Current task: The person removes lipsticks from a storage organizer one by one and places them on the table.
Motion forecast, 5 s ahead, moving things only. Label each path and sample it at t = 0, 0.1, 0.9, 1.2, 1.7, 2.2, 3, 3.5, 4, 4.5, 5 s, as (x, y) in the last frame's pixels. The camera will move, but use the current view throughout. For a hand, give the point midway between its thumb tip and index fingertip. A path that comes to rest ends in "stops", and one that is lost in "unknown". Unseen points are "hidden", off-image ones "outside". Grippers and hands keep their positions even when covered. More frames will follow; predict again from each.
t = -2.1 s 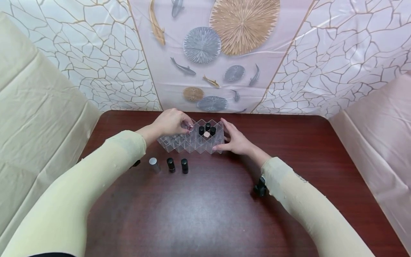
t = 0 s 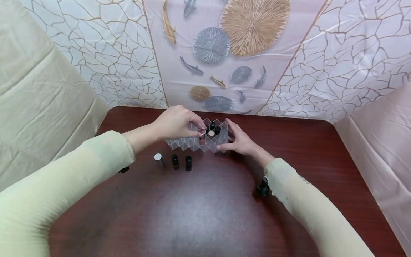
pink lipstick with silver cap: (202, 137) (203, 140) (204, 159) (205, 164) stops
left hand: (206, 132) (207, 135) (209, 153) (210, 158) (210, 160) (208, 161) (209, 160) (207, 150) (192, 132) (179, 125) (175, 125)

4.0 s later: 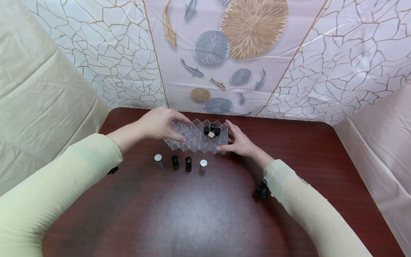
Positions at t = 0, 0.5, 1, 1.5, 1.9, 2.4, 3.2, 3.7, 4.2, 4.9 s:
left hand: (192, 133) (179, 126) (175, 127) (172, 128) (173, 129) (177, 131) stops
right hand: (226, 133) (227, 133) (226, 133) (226, 133) (226, 133) (226, 133) (227, 133) (227, 133) (227, 133) (230, 122)

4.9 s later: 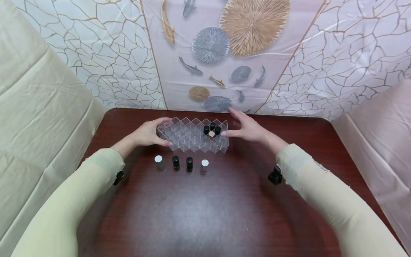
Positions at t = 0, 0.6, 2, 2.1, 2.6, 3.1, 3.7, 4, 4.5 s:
right hand: (230, 120) (224, 115) (217, 120) (216, 121) (211, 124) (208, 127) (209, 127) (208, 126) (209, 120)

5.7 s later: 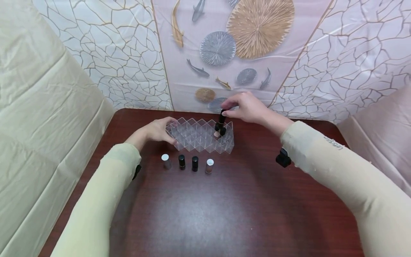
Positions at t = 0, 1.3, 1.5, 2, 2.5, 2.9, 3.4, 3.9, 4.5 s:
round black lipstick: (222, 117) (224, 155) (224, 161) (221, 167) stops
right hand: (226, 111) (229, 149) (228, 155) (225, 161) (225, 162) (227, 160) (227, 159) (226, 142) (222, 126)

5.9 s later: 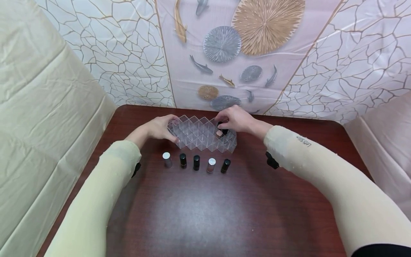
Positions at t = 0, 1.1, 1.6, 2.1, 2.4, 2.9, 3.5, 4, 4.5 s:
black lipstick with gold band: (220, 124) (225, 117) (229, 118) (236, 130) (240, 138) (241, 151) (241, 166) stops
right hand: (221, 124) (227, 111) (232, 112) (239, 123) (243, 130) (246, 144) (245, 159) (244, 164) (243, 164)

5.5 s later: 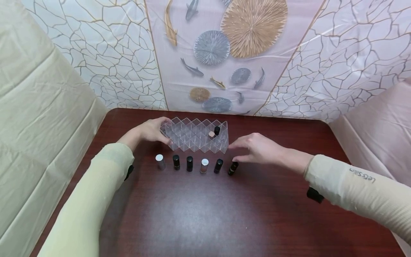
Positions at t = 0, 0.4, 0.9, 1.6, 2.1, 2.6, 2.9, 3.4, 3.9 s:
right hand: (235, 154) (232, 144) (226, 133) (220, 126) (219, 127) (219, 128) (219, 129) (219, 127) (221, 122)

